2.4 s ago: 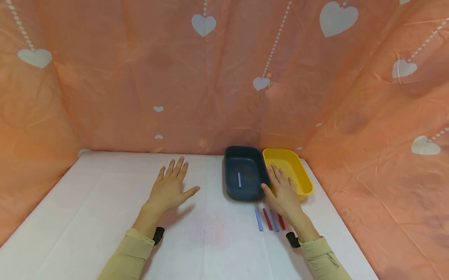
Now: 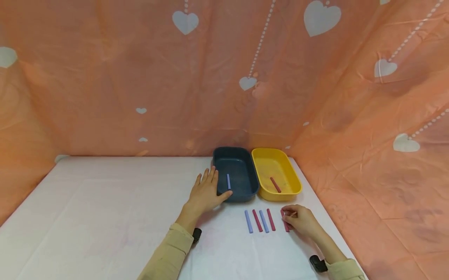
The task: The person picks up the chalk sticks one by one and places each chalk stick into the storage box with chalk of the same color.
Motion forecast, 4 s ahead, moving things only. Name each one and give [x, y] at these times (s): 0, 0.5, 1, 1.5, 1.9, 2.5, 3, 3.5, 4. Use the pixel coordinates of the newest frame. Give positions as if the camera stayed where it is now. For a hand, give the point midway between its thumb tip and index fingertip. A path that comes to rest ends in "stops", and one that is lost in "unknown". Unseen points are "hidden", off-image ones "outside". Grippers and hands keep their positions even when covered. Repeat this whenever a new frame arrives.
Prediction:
red chalk stick: [286, 221] [286, 221] [285, 219] [281, 208] [281, 190] [274, 179] [268, 180] [266, 183] [265, 182]
right hand: [280, 216] [281, 215] [282, 211] [278, 200] [278, 184] [271, 173] [264, 174] [261, 178] [260, 180]

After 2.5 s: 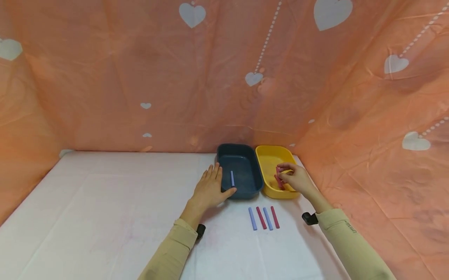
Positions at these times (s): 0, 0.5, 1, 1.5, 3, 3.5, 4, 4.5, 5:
red chalk stick: [279, 177] [272, 178] [270, 181] stops
right hand: [276, 171] [268, 172] [265, 176] [264, 178] [272, 177] [275, 187] [272, 202] [269, 208] [269, 209]

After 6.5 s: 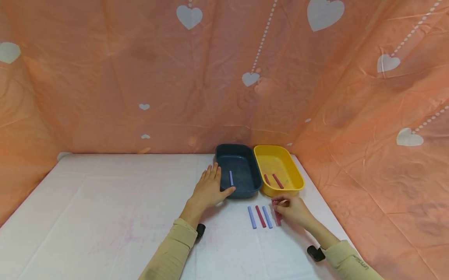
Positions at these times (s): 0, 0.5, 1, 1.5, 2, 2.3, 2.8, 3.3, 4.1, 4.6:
red chalk stick: [276, 214] [279, 207] [282, 193] [281, 179] [278, 177] [276, 178] [272, 179] stops
right hand: [271, 205] [274, 198] [279, 185] [277, 173] [273, 170] [271, 171] [268, 174] [266, 176] [266, 177] [269, 175]

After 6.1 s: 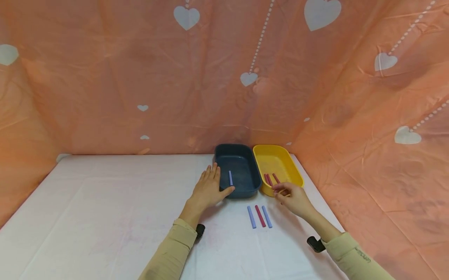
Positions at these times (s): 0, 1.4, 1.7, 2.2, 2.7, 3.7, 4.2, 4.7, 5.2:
blue chalk stick: [267, 216] [267, 216] [267, 216] [267, 217] [267, 215] [256, 197] [250, 187] [244, 178] [238, 174]
right hand: [271, 193] [260, 211] [259, 211] [260, 211] [260, 208] [252, 190] [247, 181] [242, 171] [235, 168]

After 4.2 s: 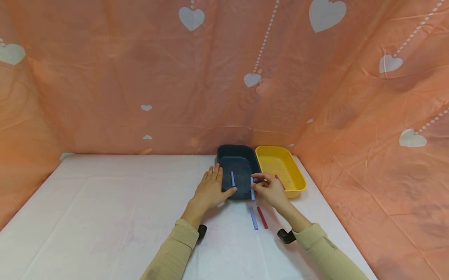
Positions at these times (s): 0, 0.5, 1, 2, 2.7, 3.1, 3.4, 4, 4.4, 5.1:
blue chalk stick: [253, 188] [247, 179] [241, 175] [236, 178] stops
right hand: [249, 182] [244, 172] [238, 168] [232, 172] [232, 174] [232, 174] [233, 174] [235, 171] [240, 173] [253, 186]

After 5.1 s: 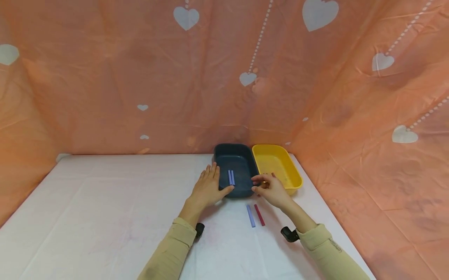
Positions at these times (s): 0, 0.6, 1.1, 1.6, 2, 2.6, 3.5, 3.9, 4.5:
red chalk stick: [260, 215] [260, 215] [260, 215] [260, 215] [260, 215] [262, 214] [265, 198] [268, 190] [272, 178]
right hand: [250, 185] [256, 199] [254, 208] [252, 211] [253, 212] [254, 211] [262, 193] [265, 185] [270, 173]

